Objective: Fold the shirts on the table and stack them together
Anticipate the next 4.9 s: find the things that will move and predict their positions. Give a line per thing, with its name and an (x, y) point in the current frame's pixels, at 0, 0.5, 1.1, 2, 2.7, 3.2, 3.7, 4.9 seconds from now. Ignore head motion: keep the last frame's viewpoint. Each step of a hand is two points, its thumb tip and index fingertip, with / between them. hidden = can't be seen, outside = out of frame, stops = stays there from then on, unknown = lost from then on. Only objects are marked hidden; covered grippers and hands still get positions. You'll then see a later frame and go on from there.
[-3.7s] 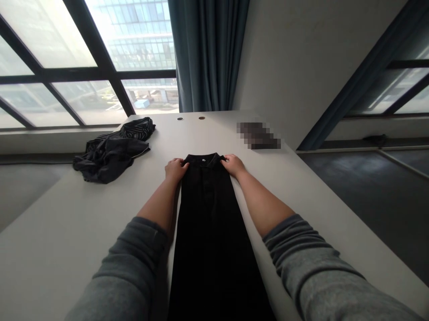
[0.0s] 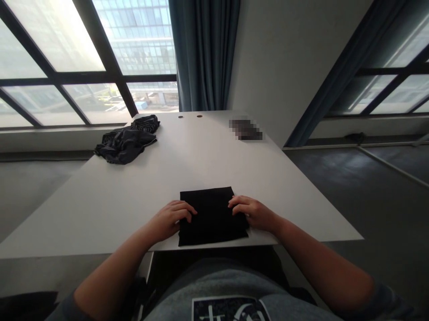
black shirt: (211, 215) (214, 218) (211, 199) (208, 184) (209, 183) (210, 183) (205, 184) (222, 134)
left hand: (176, 221)/(188, 225) (207, 222)/(211, 207) (207, 209)/(210, 192) (189, 181)/(187, 173) (190, 178)/(184, 170) (190, 178)/(190, 171) (187, 174)/(187, 169) (190, 180)/(192, 178)
right hand: (239, 212)/(231, 218) (227, 210)/(218, 197) (217, 200)/(214, 186) (223, 178)/(226, 172) (224, 178)/(223, 170) (228, 177)/(231, 159) unknown

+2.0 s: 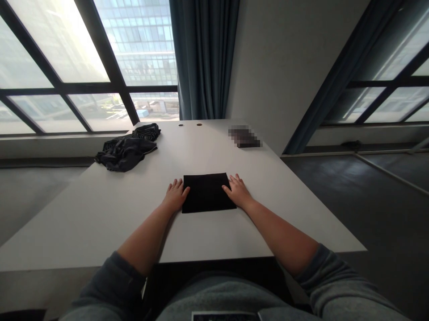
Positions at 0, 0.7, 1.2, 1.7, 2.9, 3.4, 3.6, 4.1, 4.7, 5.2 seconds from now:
black shirt: (208, 193) (208, 191) (209, 191) (204, 193) (222, 142) (233, 138) (236, 136) (245, 133) stops
left hand: (189, 188)/(187, 180) (190, 186)/(184, 178) (189, 186)/(190, 179) (187, 182)/(186, 177) (190, 188)/(192, 186) (191, 189)/(193, 187) (191, 189)/(193, 188) (191, 190)/(193, 188) (181, 186)/(184, 182) (141, 163)/(135, 155)
right hand: (222, 186)/(225, 180) (223, 186)/(223, 178) (227, 185)/(230, 167) unknown

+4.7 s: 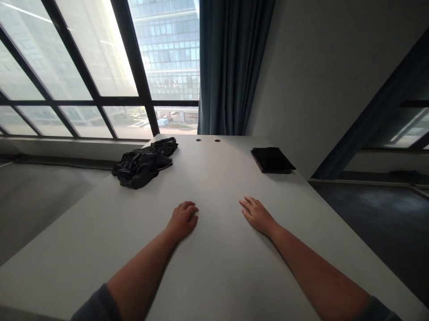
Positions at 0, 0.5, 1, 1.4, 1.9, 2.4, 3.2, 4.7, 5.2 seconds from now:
dark grey shirt with white trim: (141, 169) (143, 170) (143, 171) (162, 183) (231, 221) (230, 216) (220, 213) (222, 221) (225, 230)
left hand: (194, 216)/(198, 211) (155, 181)/(150, 172) (153, 186)/(153, 184) (188, 199)/(192, 194) (209, 217)/(204, 216) (192, 212)/(193, 212) (201, 212)/(203, 210) (218, 252)/(217, 245) (223, 268)/(210, 274)
right hand: (244, 211)/(239, 202) (239, 228)/(234, 217) (239, 226)/(234, 217) (240, 224)/(235, 216) (267, 213)/(260, 200) (280, 210)/(279, 206) (291, 214)/(285, 211) (244, 229)/(243, 221) (247, 221)/(243, 217)

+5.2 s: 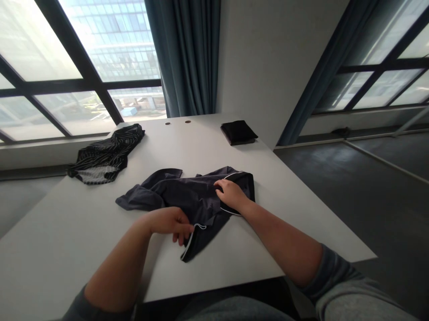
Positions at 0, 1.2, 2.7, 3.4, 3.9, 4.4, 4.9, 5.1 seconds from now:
left hand: (194, 229)/(183, 238) (207, 191)/(210, 189) (203, 195)/(206, 195) (203, 190)/(205, 190) (204, 189)/(205, 189) (203, 187)/(204, 186) stops
right hand: (216, 189)/(214, 186) (214, 189)/(211, 188) (213, 189)/(207, 189) stops

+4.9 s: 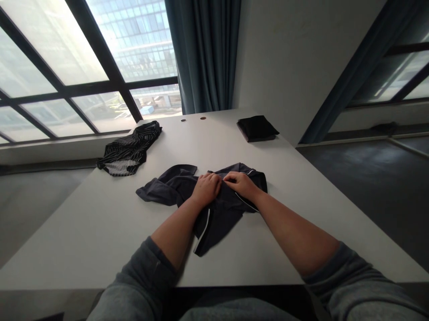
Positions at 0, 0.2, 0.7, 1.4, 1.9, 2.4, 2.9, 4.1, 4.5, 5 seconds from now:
right hand: (225, 182)/(223, 183) (226, 184)/(222, 184) (225, 182)/(223, 184) (226, 180)/(226, 183) (227, 181)/(226, 182) (228, 183)/(227, 184) (227, 186)/(225, 183) (235, 181)/(225, 177) (231, 183)/(224, 181) (238, 180)/(234, 184)

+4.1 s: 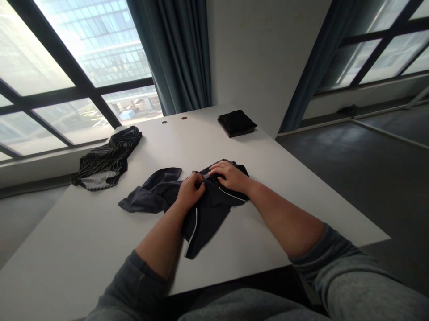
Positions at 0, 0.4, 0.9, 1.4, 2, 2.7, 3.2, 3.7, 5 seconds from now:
left hand: (202, 185)/(202, 182) (202, 186)/(201, 183) (200, 183)/(196, 181) (201, 187)/(209, 184) (211, 186)/(210, 186) (211, 187)/(213, 190) (219, 195)/(216, 197) (221, 198)/(217, 202) (212, 189)/(209, 191)
right hand: (219, 178)/(209, 176) (215, 181)/(208, 180) (221, 177)/(218, 181) (223, 177)/(214, 177) (221, 176)/(214, 175) (220, 173)/(215, 172) (221, 177)/(217, 175) (226, 172)/(222, 165) (217, 185)/(214, 183)

